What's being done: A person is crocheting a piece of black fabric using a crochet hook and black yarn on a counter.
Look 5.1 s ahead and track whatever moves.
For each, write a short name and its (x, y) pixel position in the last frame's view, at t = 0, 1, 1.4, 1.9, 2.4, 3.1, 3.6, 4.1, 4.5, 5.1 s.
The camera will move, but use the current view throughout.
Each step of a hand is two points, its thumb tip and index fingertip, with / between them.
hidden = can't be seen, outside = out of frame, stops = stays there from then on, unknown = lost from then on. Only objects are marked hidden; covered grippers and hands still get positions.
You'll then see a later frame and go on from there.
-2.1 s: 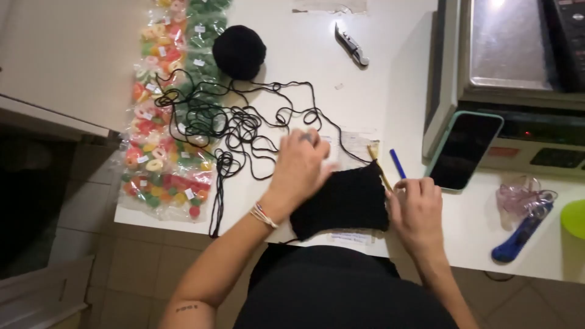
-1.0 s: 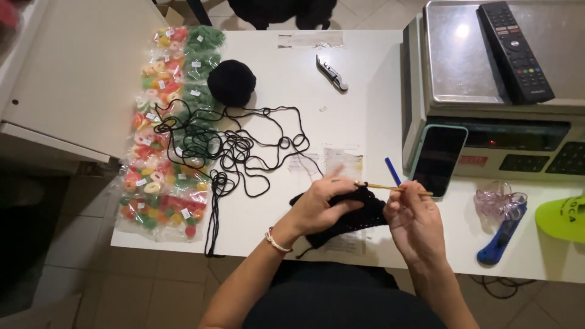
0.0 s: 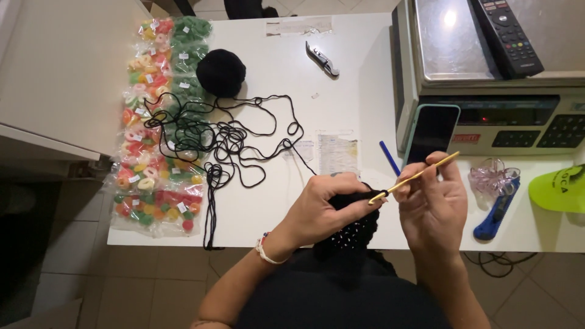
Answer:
gold crochet hook: (413, 177) (408, 214) (453, 201) (454, 222) (385, 262) (435, 243) (418, 225) (377, 284) (359, 285) (415, 257)
black crocheted fabric: (349, 227) (360, 226) (378, 228) (368, 235) (339, 226) (284, 233) (296, 228) (309, 221) (321, 226) (329, 234)
left hand: (379, 205)/(376, 205) (381, 199)/(381, 194) (395, 204)/(400, 198) (402, 217)/(401, 209) (389, 212)/(374, 215) (311, 253)/(320, 259) (339, 229)/(352, 229) (352, 209)/(355, 203) (360, 210)/(361, 200) (362, 223)/(376, 219)
right hand: (433, 169)/(433, 157) (399, 214)/(407, 213) (453, 200)/(462, 199) (470, 218)/(475, 224) (371, 248)/(383, 271) (456, 245)/(466, 239) (437, 223)/(436, 227) (363, 262)/(383, 284) (350, 266)/(362, 283) (406, 250)/(430, 267)

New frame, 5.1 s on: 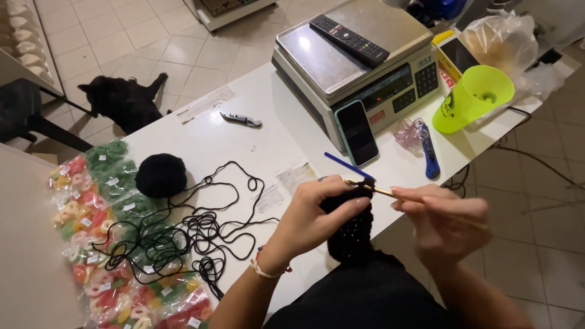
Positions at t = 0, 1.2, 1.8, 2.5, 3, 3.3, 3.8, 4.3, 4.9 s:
gold crochet hook: (413, 201) (411, 184) (398, 189) (399, 187) (426, 221) (425, 235) (391, 236) (405, 196) (425, 197)
black crocheted fabric: (350, 228) (349, 232) (324, 258) (336, 248) (338, 241) (341, 238) (343, 220) (366, 215) (360, 225)
left hand: (366, 203)/(372, 195) (371, 213)/(373, 209) (361, 254)/(365, 255) (371, 232)/(351, 237) (371, 215)/(366, 211) (367, 210)/(366, 203) (356, 195)/(354, 191) (373, 196)/(375, 191) (371, 199)/(377, 197)
right hand: (405, 202)/(427, 200) (416, 185)/(422, 178) (407, 177)/(408, 171) (407, 176)/(411, 179) (416, 226)/(430, 215) (416, 233)/(444, 236) (380, 243)/(398, 242) (396, 207)/(419, 206) (422, 195)/(442, 196)

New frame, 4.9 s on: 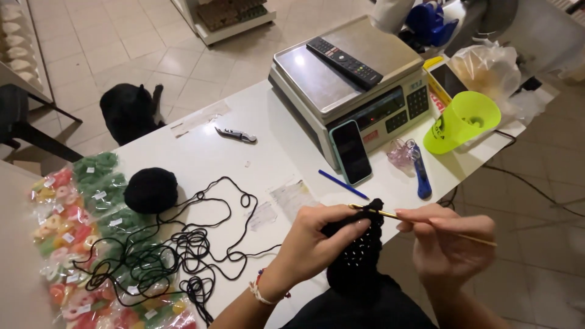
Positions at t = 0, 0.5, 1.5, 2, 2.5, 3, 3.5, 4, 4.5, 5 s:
gold crochet hook: (420, 224) (418, 213) (416, 211) (398, 202) (426, 232) (373, 258) (409, 201) (400, 219) (419, 218) (392, 206)
black crocheted fabric: (356, 251) (353, 244) (341, 274) (337, 269) (341, 259) (340, 246) (345, 237) (340, 226) (358, 255) (319, 283)
left hand: (368, 225)/(373, 223) (362, 222)/(367, 209) (364, 265)/(368, 262) (361, 255)/(361, 253) (364, 236)/(366, 232) (349, 216)/(343, 211) (354, 215)/(353, 214) (351, 207)/(348, 196) (367, 233)/(372, 224) (347, 275)/(327, 275)
right hand: (417, 222)/(436, 224) (426, 209)/(434, 210) (427, 210)/(427, 203) (406, 194)/(408, 198) (419, 228)/(437, 228) (360, 259)/(378, 266) (412, 200)/(421, 201) (407, 223)/(415, 220) (422, 216)/(438, 215) (395, 199)/(396, 197)

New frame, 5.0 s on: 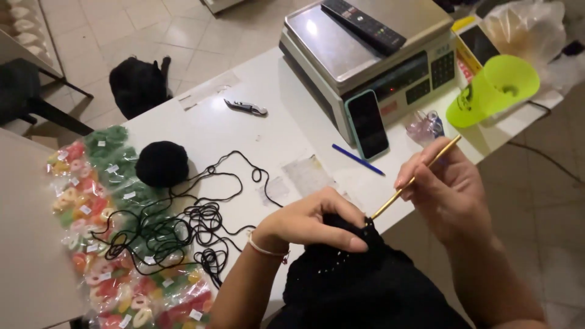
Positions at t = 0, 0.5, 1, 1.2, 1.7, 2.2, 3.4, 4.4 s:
gold crochet hook: (415, 178) (411, 174) (426, 169) (423, 168) (432, 178) (452, 176) (469, 168) (447, 204)
black crocheted fabric: (335, 258) (355, 240) (373, 226) (381, 224) (391, 228) (385, 218) (396, 216) (386, 227)
left hand: (365, 250)/(343, 249) (383, 225)/(353, 230) (380, 191)/(375, 201) (381, 194)/(373, 203) (402, 220)/(392, 190) (377, 193)/(379, 186) (385, 196)/(392, 192) (390, 206)/(399, 183)
right hand: (419, 171)/(420, 169) (419, 163)/(425, 172) (420, 168)/(401, 173) (421, 165)/(379, 169) (414, 180)/(403, 179) (425, 179)/(429, 177) (448, 172)/(469, 161) (423, 208)/(448, 200)

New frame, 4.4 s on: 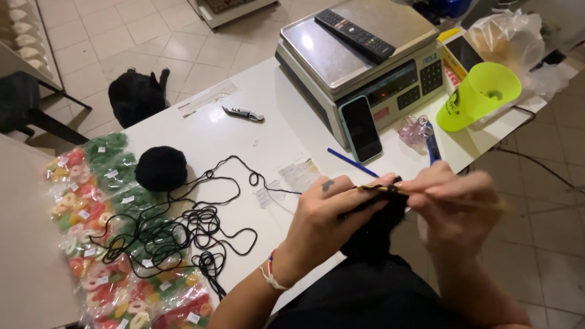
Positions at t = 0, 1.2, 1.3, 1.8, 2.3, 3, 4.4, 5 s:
gold crochet hook: (430, 196) (409, 183) (418, 182) (464, 206) (402, 221) (433, 193) (405, 168) (399, 165)
black crocheted fabric: (375, 222) (367, 231) (372, 230) (369, 229) (363, 208) (357, 206) (353, 255) (376, 217)
left hand: (379, 203)/(386, 179) (381, 212)/(374, 206) (377, 213)/(373, 205) (371, 208)/(374, 198) (370, 201)/(369, 190) (366, 189)/(365, 181) (368, 229)/(371, 227) (366, 204)/(355, 194)
right hand: (408, 202)/(431, 193) (405, 183)/(394, 185) (407, 185)/(402, 185) (431, 199)/(478, 199) (377, 216)/(396, 218) (418, 192)/(437, 188) (405, 170)/(404, 163) (397, 163)/(382, 166)

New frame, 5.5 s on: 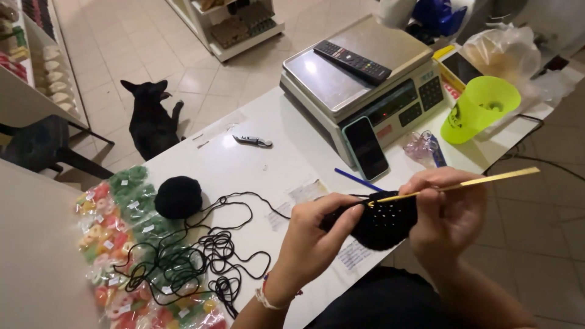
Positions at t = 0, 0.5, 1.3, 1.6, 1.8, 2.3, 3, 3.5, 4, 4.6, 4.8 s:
gold crochet hook: (450, 187) (419, 235) (401, 178) (413, 223) (382, 204) (416, 167) (414, 174) (406, 233) (435, 197) (408, 234) (409, 211)
black crocheted fabric: (380, 221) (367, 216) (379, 225) (358, 218) (356, 217) (367, 230) (368, 228) (355, 224) (368, 230) (359, 221) (369, 232)
left hand: (359, 209)/(365, 208) (352, 205)/(351, 198) (356, 200)/(359, 194) (349, 192)/(344, 176) (351, 192)/(351, 181) (359, 218)/(363, 211) (349, 203)/(352, 201) (342, 198)/(344, 190) (351, 205)/(358, 204) (354, 196)/(349, 189) (361, 210)/(365, 194)
right hand: (426, 184)/(437, 186) (385, 225)/(388, 221) (391, 178)/(400, 176) (393, 220)/(415, 219) (370, 214)/(384, 212) (415, 168)/(420, 161) (414, 172)/(417, 173) (376, 226)/(387, 220) (417, 188)/(439, 189) (383, 232)/(403, 225) (393, 206)/(392, 210)

